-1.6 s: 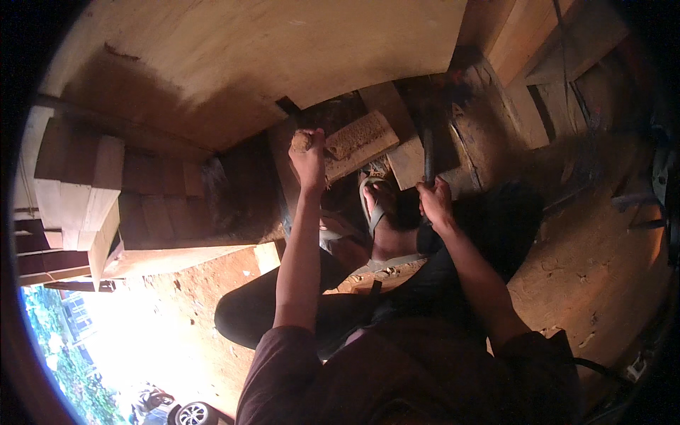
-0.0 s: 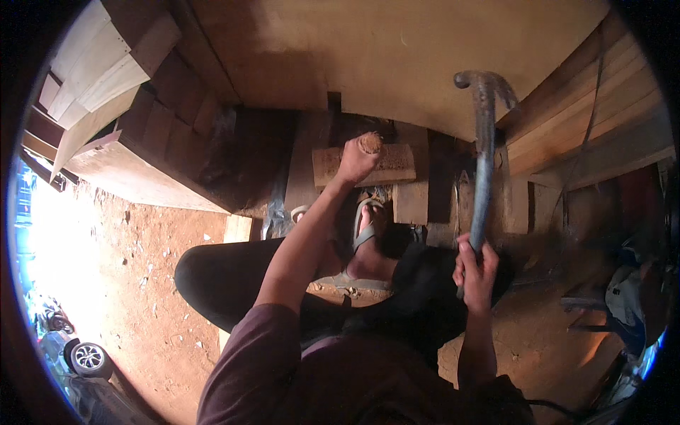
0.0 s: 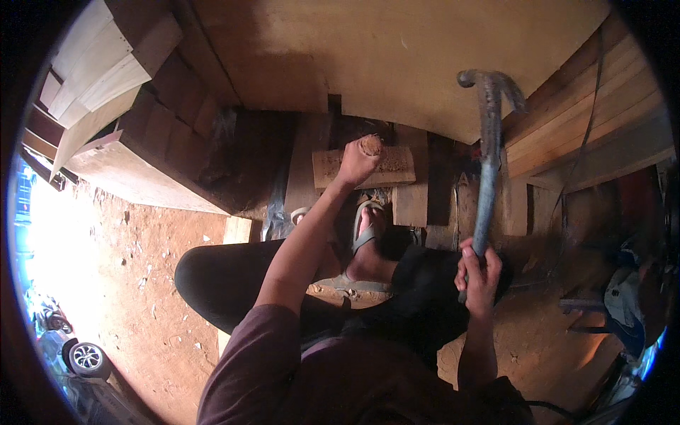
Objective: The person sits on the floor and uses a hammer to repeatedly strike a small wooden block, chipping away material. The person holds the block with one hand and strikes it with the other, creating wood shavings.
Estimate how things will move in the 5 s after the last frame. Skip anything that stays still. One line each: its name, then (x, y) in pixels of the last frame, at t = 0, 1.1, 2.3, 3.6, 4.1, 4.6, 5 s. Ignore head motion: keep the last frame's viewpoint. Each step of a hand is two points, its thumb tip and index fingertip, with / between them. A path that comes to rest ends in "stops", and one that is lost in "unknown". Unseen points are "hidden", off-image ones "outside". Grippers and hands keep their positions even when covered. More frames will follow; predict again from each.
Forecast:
claw hammer with blue handle: (489, 170) (465, 173) (454, 176) (455, 174) (541, 139) (410, 191) (433, 186)
right hand: (464, 251)/(462, 251) (446, 240)/(447, 234) (442, 245)/(447, 248) (445, 238)/(448, 244) (499, 231)/(494, 237) (428, 241)/(437, 249) (442, 242)/(448, 250)

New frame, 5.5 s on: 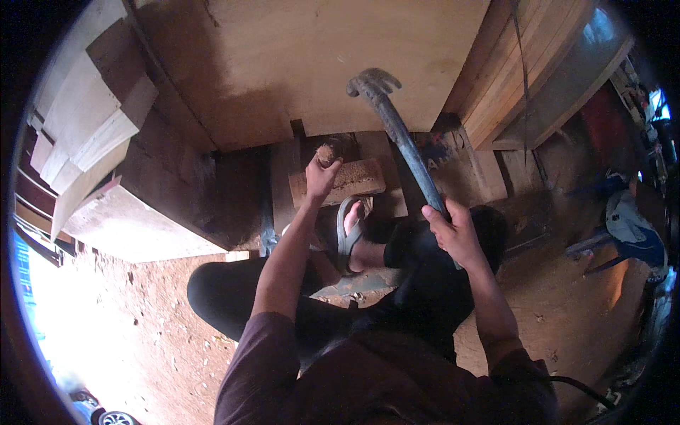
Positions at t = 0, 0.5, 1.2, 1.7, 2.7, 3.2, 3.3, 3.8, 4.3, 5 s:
claw hammer with blue handle: (409, 152) (402, 159) (427, 140) (393, 155) (387, 169) (435, 110) (404, 141) (446, 88) (412, 123) (451, 88)
wooden-handled chisel: (325, 157) (329, 160) (337, 155) (340, 153) (328, 155) (331, 154) (332, 154) (336, 153) stops
left hand: (339, 160)/(332, 156) (346, 161)/(339, 161) (345, 155)/(343, 150) (347, 154)/(344, 144) (343, 161)/(338, 162) (341, 156)/(339, 157) (342, 155)/(340, 155) (344, 157)/(343, 154) stops
right hand: (426, 210)/(431, 218) (421, 215)/(429, 222) (426, 210)/(428, 214) (417, 202)/(426, 208) (409, 212)/(419, 216) (432, 182)/(441, 190) (418, 194)/(430, 204) (437, 171)/(445, 176) (424, 186)/(434, 191) (442, 167)/(449, 176)

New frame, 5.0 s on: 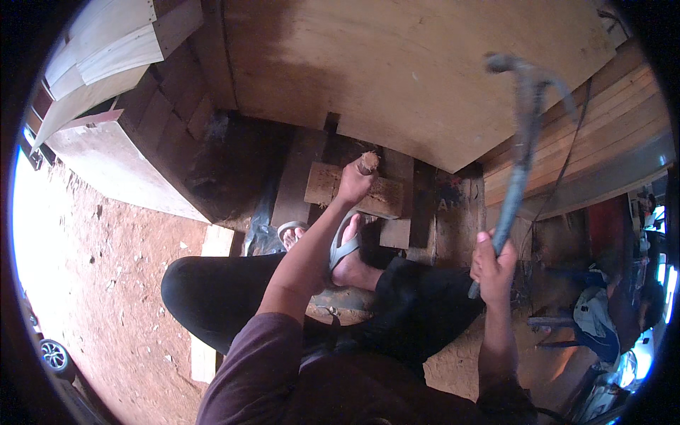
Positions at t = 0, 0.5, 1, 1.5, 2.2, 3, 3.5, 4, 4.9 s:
claw hammer with blue handle: (518, 168) (440, 191) (411, 205) (492, 178) (451, 181) (404, 207) (455, 179) (479, 165) (423, 211)
left hand: (374, 172)/(374, 166) (374, 173)/(374, 165) (374, 171)/(375, 164) (375, 172)/(375, 163) (369, 173)/(365, 171) (369, 172)/(368, 169) (367, 173)/(364, 174) (368, 173)/(365, 172) (365, 163)/(360, 150)
right hand: (479, 236)/(479, 245) (439, 249)/(445, 255) (419, 255)/(427, 262) (453, 238)/(456, 244) (434, 238)/(439, 247) (418, 251)/(426, 257) (438, 245)/(440, 253) (459, 234)/(462, 243) (419, 242)/(422, 246)

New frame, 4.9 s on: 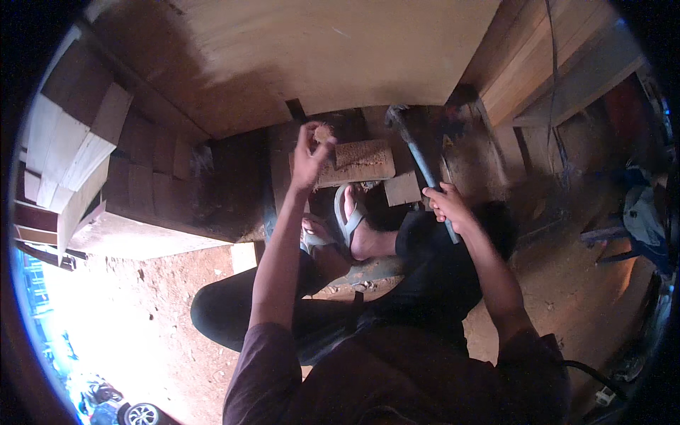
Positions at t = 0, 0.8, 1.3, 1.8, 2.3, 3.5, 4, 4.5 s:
claw hammer with blue handle: (418, 157) (412, 168) (401, 169) (400, 170) (399, 171) (399, 173) stops
left hand: (330, 136)/(323, 124) (349, 130)/(340, 123) (347, 118)/(341, 113) (348, 122)/(340, 118) (341, 114)/(337, 110) (329, 133)/(322, 137) (331, 140)/(327, 141) (339, 130)/(315, 131)
right hand: (424, 191)/(431, 194) (415, 200)/(418, 203) (412, 202)/(421, 191) (408, 200)/(417, 191) (406, 201)/(415, 191) (402, 201)/(410, 189) (405, 203)/(413, 189) (407, 202)/(416, 186)

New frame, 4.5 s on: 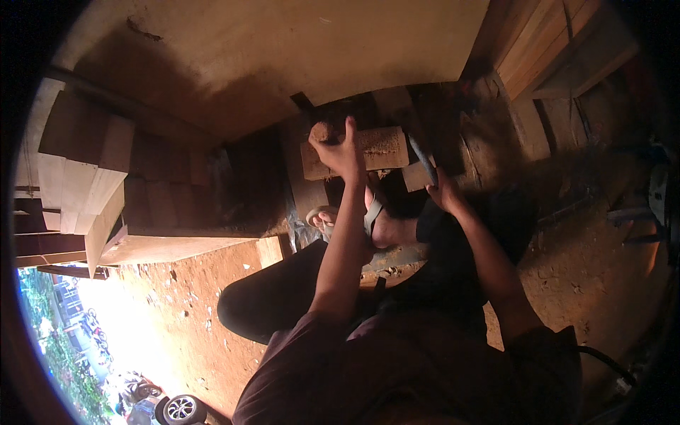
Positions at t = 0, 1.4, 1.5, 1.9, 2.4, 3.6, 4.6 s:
wooden-handled chisel: (323, 134) (323, 120) (322, 123) (315, 126) (305, 147) (320, 146) (323, 145)
left hand: (346, 121)/(323, 124) (344, 111)/(338, 118) (338, 115)/(332, 121) (328, 118)/(323, 121) (319, 130)/(296, 135) (336, 136)/(332, 133) (340, 134)/(336, 132)

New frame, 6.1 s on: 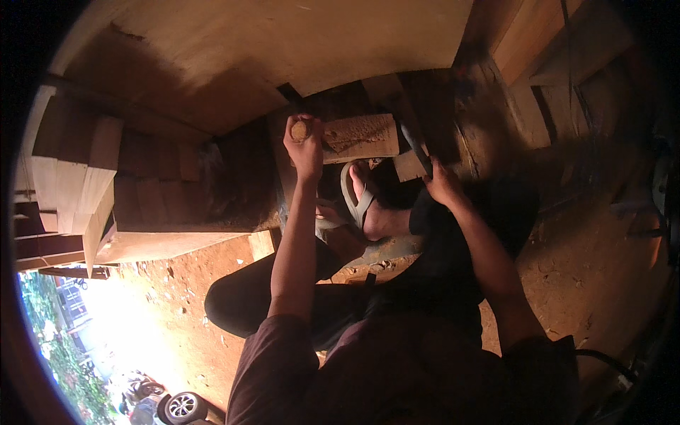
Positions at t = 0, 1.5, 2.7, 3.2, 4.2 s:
claw hammer with blue handle: (418, 149) (426, 142) (424, 149) (420, 121) (410, 156)
wooden-handled chisel: (303, 132) (310, 126) (323, 132) (299, 131) (302, 133)
left hand: (318, 120)/(314, 121) (323, 118)/(316, 117) (338, 125)/(334, 125) (317, 123)/(317, 130) (320, 127)/(318, 132)
right hand: (425, 175)/(431, 155) (433, 170)/(436, 160) (429, 173)/(437, 156) (428, 158)/(436, 149) (429, 195)/(425, 186)

